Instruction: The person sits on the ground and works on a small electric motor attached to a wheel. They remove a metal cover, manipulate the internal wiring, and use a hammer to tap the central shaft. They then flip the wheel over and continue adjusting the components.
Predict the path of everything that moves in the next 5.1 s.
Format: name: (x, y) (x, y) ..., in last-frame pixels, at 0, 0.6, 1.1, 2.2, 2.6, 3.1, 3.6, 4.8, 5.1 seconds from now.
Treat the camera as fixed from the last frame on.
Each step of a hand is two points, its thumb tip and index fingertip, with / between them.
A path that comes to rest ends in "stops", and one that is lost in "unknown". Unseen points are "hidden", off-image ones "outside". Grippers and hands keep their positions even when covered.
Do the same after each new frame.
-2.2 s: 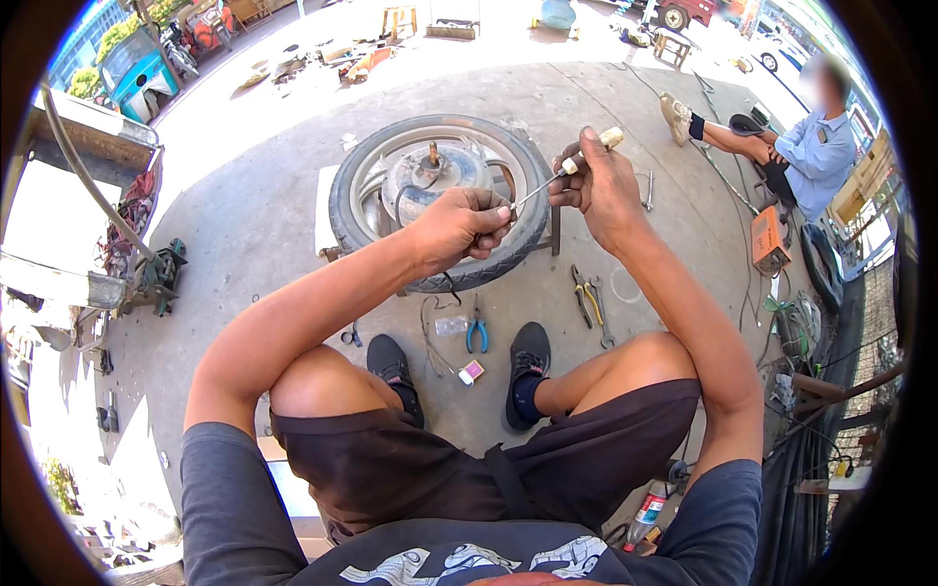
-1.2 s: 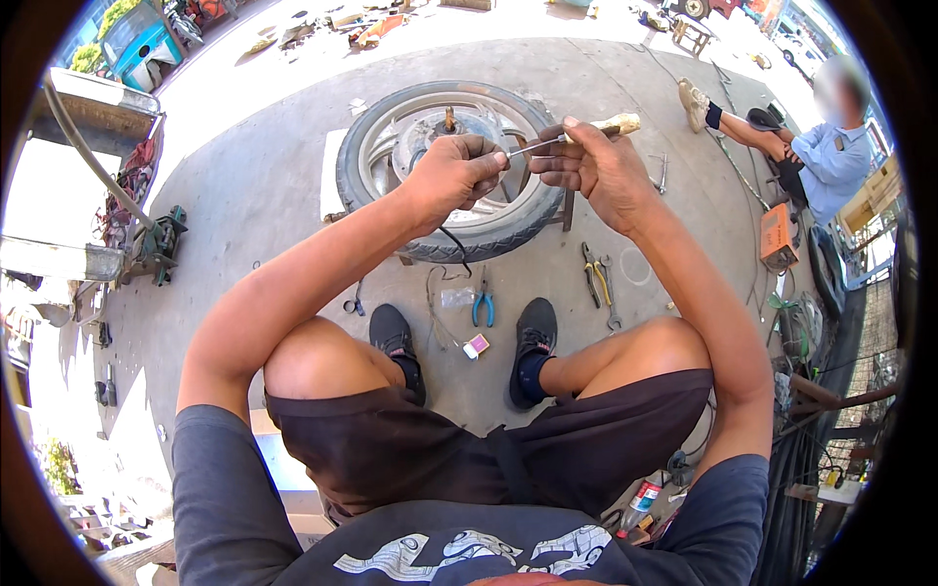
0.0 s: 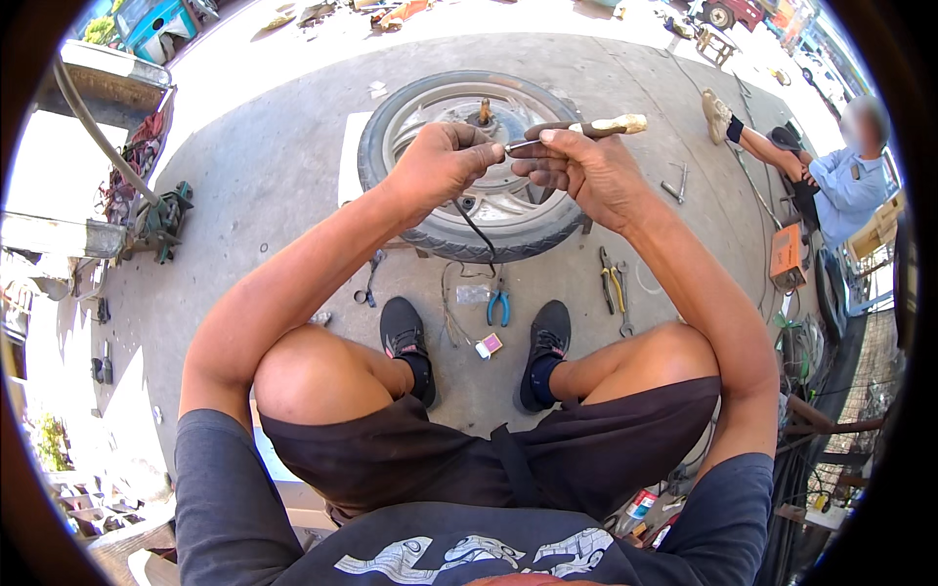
screwdriver with cream and brown handle: (580, 132) (552, 138) (532, 151) (525, 147) (525, 142) (526, 143) (516, 153) (529, 150) (506, 164)
left hand: (504, 145)/(496, 161) (419, 152)/(411, 168) (430, 172)/(416, 186) stops
right hand: (550, 130)/(529, 136) (529, 152)/(530, 156) (518, 167)/(522, 169) (513, 166)/(517, 171) (512, 164)/(516, 171) (514, 164)/(519, 169) (513, 170)/(520, 170) (516, 168)/(523, 177) (509, 175)/(521, 174)

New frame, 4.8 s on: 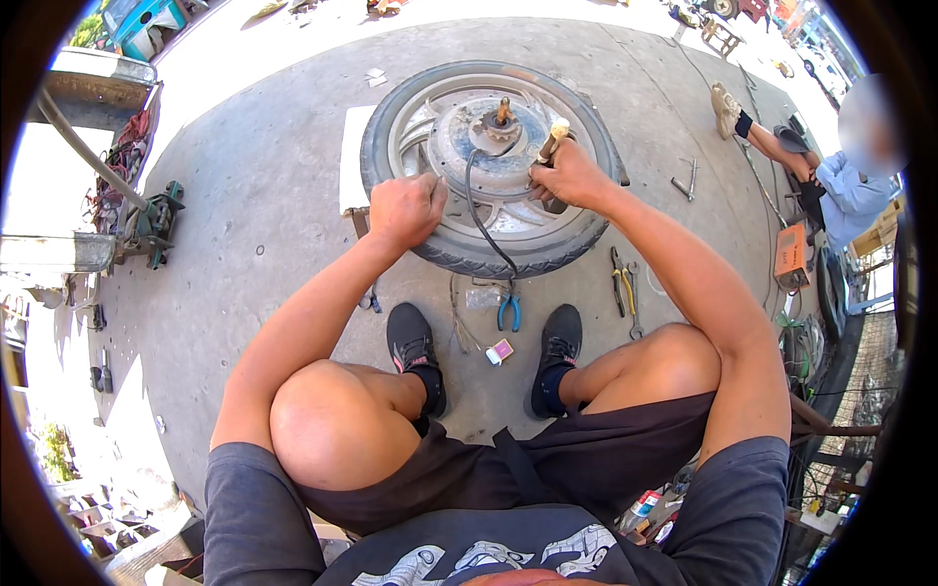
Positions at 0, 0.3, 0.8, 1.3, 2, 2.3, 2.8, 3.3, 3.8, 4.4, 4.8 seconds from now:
screwdriver with cream and brown handle: (545, 152) (521, 167) (543, 154) (546, 150) (537, 159) (533, 156) (526, 155) (529, 157) (523, 154) (527, 153) (533, 162)
left hand: (444, 184)/(426, 198) (441, 183)/(425, 197) (441, 181)/(425, 196) (441, 180)/(425, 194) (442, 181)/(426, 194) (443, 181)/(427, 193) (439, 181)/(425, 194) (421, 156)/(407, 178) (499, 235)/(460, 275) (637, 441)/(600, 427) (634, 449)/(589, 435)
right hand: (532, 172)/(538, 181) (525, 180)/(537, 178) (531, 173)/(541, 179) (536, 147)/(551, 126) (533, 151)/(552, 145) (535, 139)/(544, 139) (519, 141)/(530, 136) (528, 144)/(537, 136) (525, 142)/(531, 125) (524, 148)/(533, 137) (526, 155)/(546, 149)

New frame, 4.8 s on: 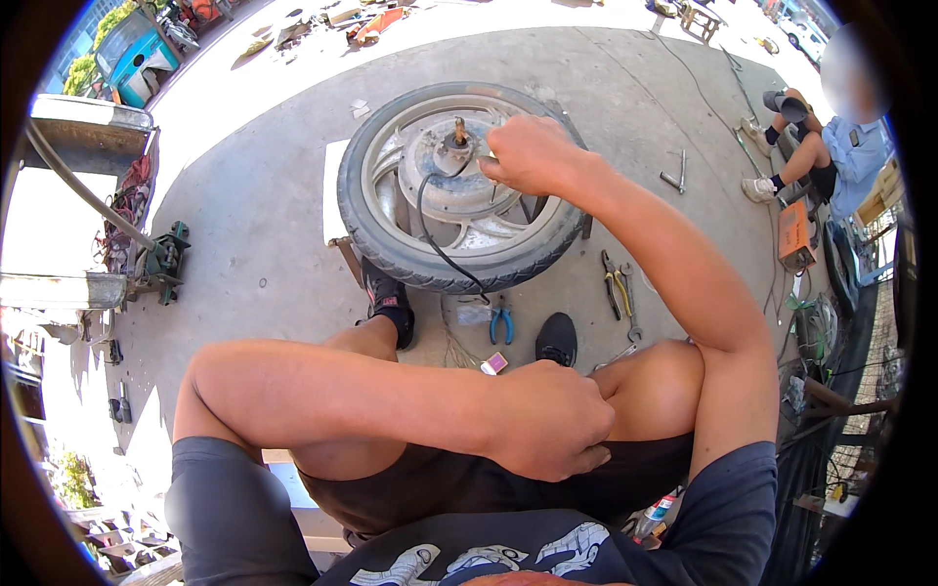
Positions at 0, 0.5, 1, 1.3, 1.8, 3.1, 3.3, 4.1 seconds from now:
left hand: (603, 456)/(557, 442) (618, 474)/(577, 455) (614, 479)/(573, 459) (615, 480)/(574, 460) (616, 480)/(575, 460) (613, 481)/(573, 458) (612, 481)/(571, 460) (606, 482)/(562, 459)
right hand: (485, 170)/(506, 161) (480, 155)/(503, 153) (483, 151)/(511, 151) (486, 150)/(514, 150) (490, 158)/(511, 158) stops

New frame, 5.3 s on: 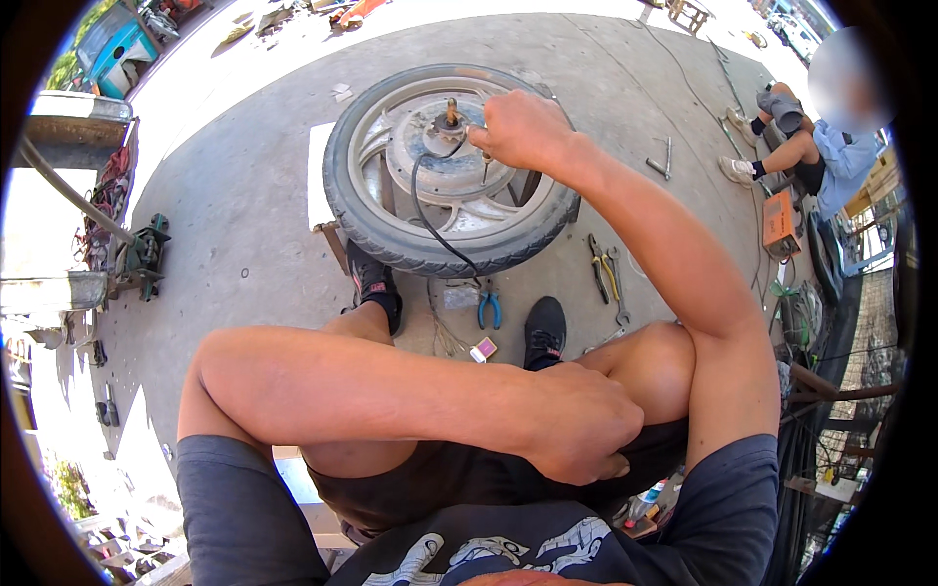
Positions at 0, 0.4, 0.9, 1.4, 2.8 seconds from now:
right hand: (473, 135)/(501, 138) (481, 147)/(501, 141) (485, 134)/(512, 134) (490, 142)/(510, 139) (494, 135)/(515, 139)

